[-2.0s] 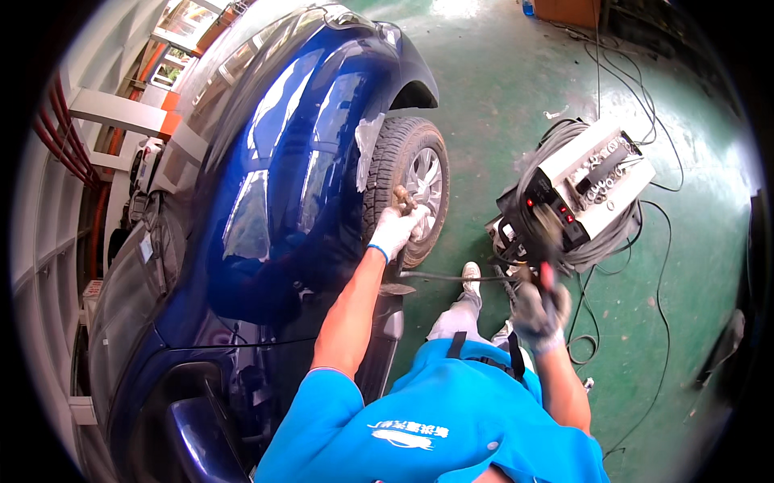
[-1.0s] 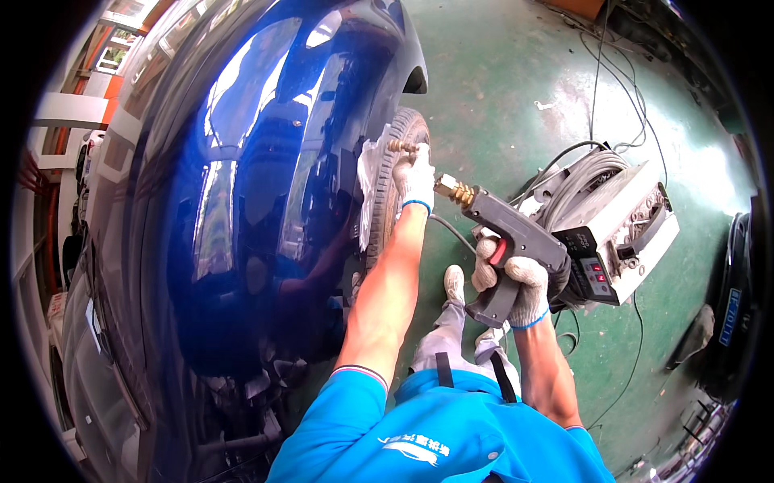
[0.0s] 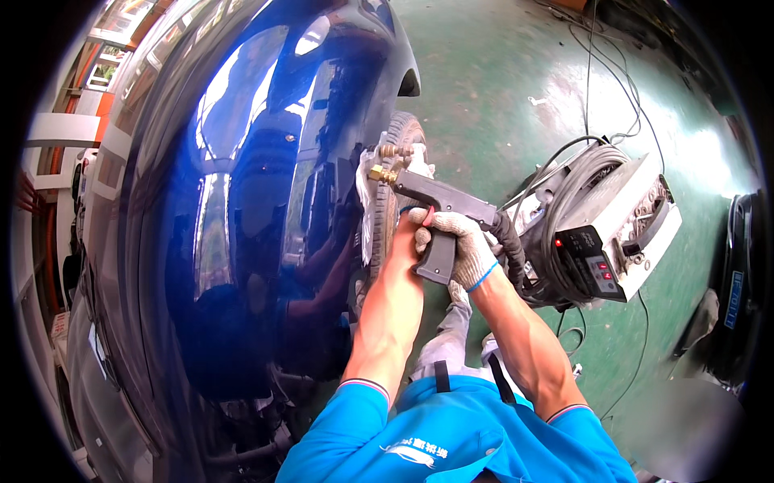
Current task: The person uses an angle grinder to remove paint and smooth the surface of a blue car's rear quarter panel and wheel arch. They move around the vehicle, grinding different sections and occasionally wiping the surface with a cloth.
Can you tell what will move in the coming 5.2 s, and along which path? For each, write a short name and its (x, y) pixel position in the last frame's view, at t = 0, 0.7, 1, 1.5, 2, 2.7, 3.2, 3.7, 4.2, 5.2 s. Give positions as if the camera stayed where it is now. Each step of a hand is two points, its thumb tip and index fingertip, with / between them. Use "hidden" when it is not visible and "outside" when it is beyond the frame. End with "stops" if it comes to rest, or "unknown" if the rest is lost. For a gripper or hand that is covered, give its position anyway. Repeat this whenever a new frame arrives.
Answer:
dark gray spot-welding gun with red trigger: (443, 198) (470, 243) (564, 365) (607, 385) (598, 401) (564, 422) (560, 406) (549, 446) (580, 411) (601, 381)
chrome slide hammer with copper tip: hidden hidden hidden hidden hidden (516, 237) (504, 287) (533, 392) (550, 372) (484, 316)
left hand: (412, 207)/(413, 214) (404, 153)/(403, 156) (408, 195)/(380, 187) (480, 312)/(470, 297) (503, 313)/(498, 307) (530, 244)/(521, 237) (518, 248)/(513, 251) (544, 373)/(539, 391) (550, 336)/(564, 362) (478, 283)/(496, 296)
right hand: (437, 214)/(416, 215) (471, 269)/(446, 259) (570, 384)/(549, 357) (607, 403)/(598, 376) (598, 413)/(598, 392) (563, 428)/(564, 419) (558, 420)/(553, 411) (542, 459)/(540, 442) (574, 429)/(565, 411) (592, 404)/(580, 388)

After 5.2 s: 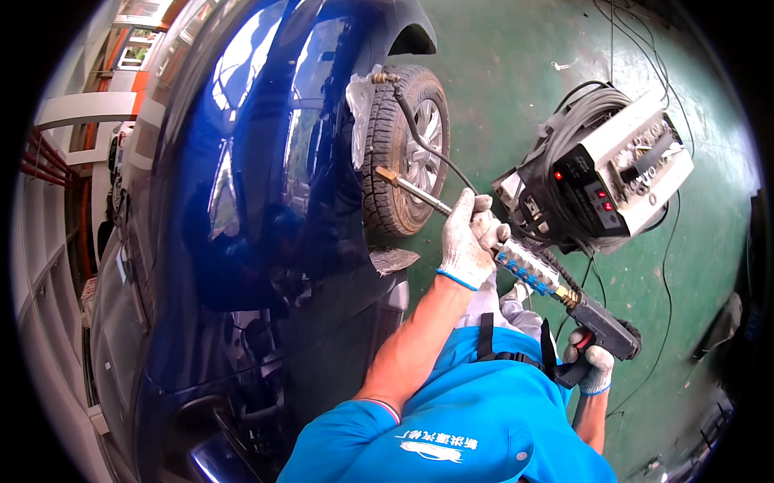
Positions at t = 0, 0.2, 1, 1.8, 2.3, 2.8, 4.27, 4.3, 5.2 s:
dark gray spot-welding gun with red trigger: (602, 326) (597, 309) (579, 294) (574, 303) (574, 304) (578, 300) (583, 301) (583, 301) (577, 295)
chrome slide hammer with copper tip: (472, 226) (467, 204) (450, 198) (449, 206) (448, 207) (449, 210) (459, 207) (454, 209) (448, 201)
left hand: (465, 192)/(482, 204) (458, 170)/(476, 180) (451, 171)/(465, 177) (442, 173)/(461, 179) (452, 180)/(470, 184) (481, 195)/(490, 190) (396, 141)/(398, 155) (393, 142)/(395, 156) (380, 137)/(387, 143)
right hand: (591, 350)/(580, 332) (583, 333)/(572, 318) (574, 317)/(557, 309) (568, 322)/(551, 318) (567, 328)/(547, 310) (574, 323)/(556, 314) (579, 324)/(564, 316) stops

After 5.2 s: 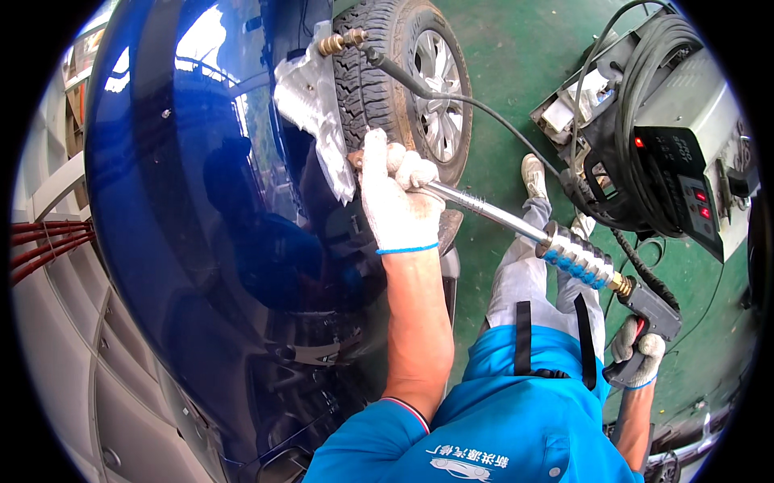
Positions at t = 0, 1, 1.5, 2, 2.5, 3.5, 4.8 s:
left hand: (367, 132)/(379, 138) (544, 204)/(558, 190) (340, 149)/(363, 159) (371, 135)/(378, 154) (373, 128)/(381, 148) (383, 151)/(398, 145) (369, 131)/(381, 142)
right hand: (647, 345)/(629, 334) (652, 342)/(633, 327) (649, 348)/(633, 333) (649, 347)/(631, 335) (649, 336)/(629, 326) (648, 340)/(626, 318) (647, 336)/(630, 324)

